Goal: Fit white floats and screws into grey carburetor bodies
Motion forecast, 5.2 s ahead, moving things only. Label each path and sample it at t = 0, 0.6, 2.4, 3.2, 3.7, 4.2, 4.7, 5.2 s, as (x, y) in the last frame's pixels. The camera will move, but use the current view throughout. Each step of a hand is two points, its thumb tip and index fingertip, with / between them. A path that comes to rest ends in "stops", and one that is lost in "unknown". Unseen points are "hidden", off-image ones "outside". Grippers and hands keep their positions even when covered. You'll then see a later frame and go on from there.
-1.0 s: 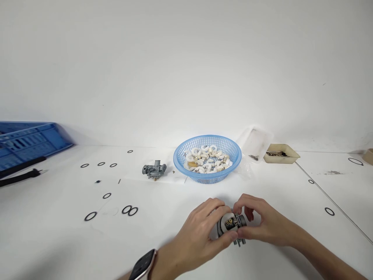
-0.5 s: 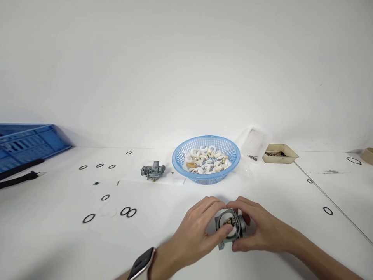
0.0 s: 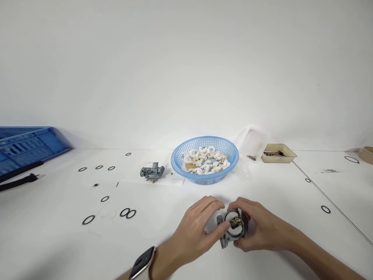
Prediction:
grey carburetor body with white float: (233, 226) (293, 161) (321, 175) stops
grey carburetor body: (152, 173) (152, 173) (152, 173) (153, 169) (232, 213) (252, 208) (246, 198) (238, 204)
left hand: (225, 219)/(225, 211) (222, 219)/(223, 212) (152, 161)/(143, 160) (158, 173)/(156, 155) (220, 228)/(246, 221) (245, 224)/(271, 222) (240, 216)/(230, 179) (238, 221)/(232, 198)
right hand: (241, 245)/(228, 219) (287, 162)/(294, 156) (315, 159)/(325, 157) (298, 162)/(296, 158) (247, 223)/(237, 192) (244, 213)/(237, 200) (249, 204)/(245, 189) (245, 216)/(240, 196)

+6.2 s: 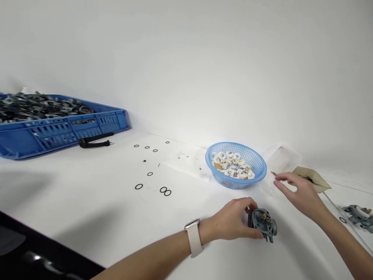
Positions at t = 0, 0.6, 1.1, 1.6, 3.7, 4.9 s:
white plastic float: hidden hidden (255, 176) (250, 189) hidden hidden
left hand: (266, 240)/(259, 214) (272, 245)/(261, 217) (266, 238)/(259, 213) (252, 191)/(252, 186) (242, 205)/(240, 208) (246, 209)/(242, 210)
right hand: (274, 179)/(274, 180) (239, 164)/(240, 162) (254, 180)/(254, 179) (258, 194)/(255, 201) (232, 186)/(226, 186) (241, 163)/(240, 163)

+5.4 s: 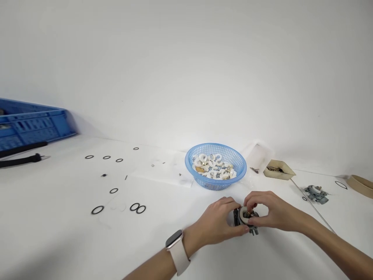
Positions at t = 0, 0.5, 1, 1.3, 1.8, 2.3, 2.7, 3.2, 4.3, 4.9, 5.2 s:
small metal screw pin: hidden hidden hidden hidden hidden (258, 172) (258, 185) (258, 213) (255, 206) stops
left hand: (248, 229)/(245, 216) (245, 229)/(245, 216) (247, 227)/(247, 209) (249, 227)/(249, 213) (246, 225)/(250, 213) (251, 223)/(249, 213) (253, 220)/(249, 212) (252, 219)/(249, 210) (256, 219)/(248, 211) (255, 220)/(250, 211) (257, 220)/(252, 212)
right hand: (251, 221)/(252, 218) (251, 227)/(246, 218) (255, 199)/(250, 193) (261, 170)/(261, 170) (252, 172)/(252, 167) (261, 173)/(262, 177) (269, 213)/(269, 225) (261, 218)/(262, 220) (254, 207)/(254, 207) stops

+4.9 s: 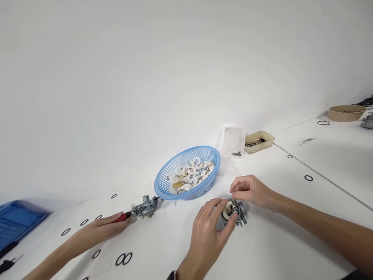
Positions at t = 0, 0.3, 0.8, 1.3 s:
right hand: (231, 197)/(232, 196) (231, 198)/(231, 198) (234, 210)/(230, 201) (236, 211)/(232, 206)

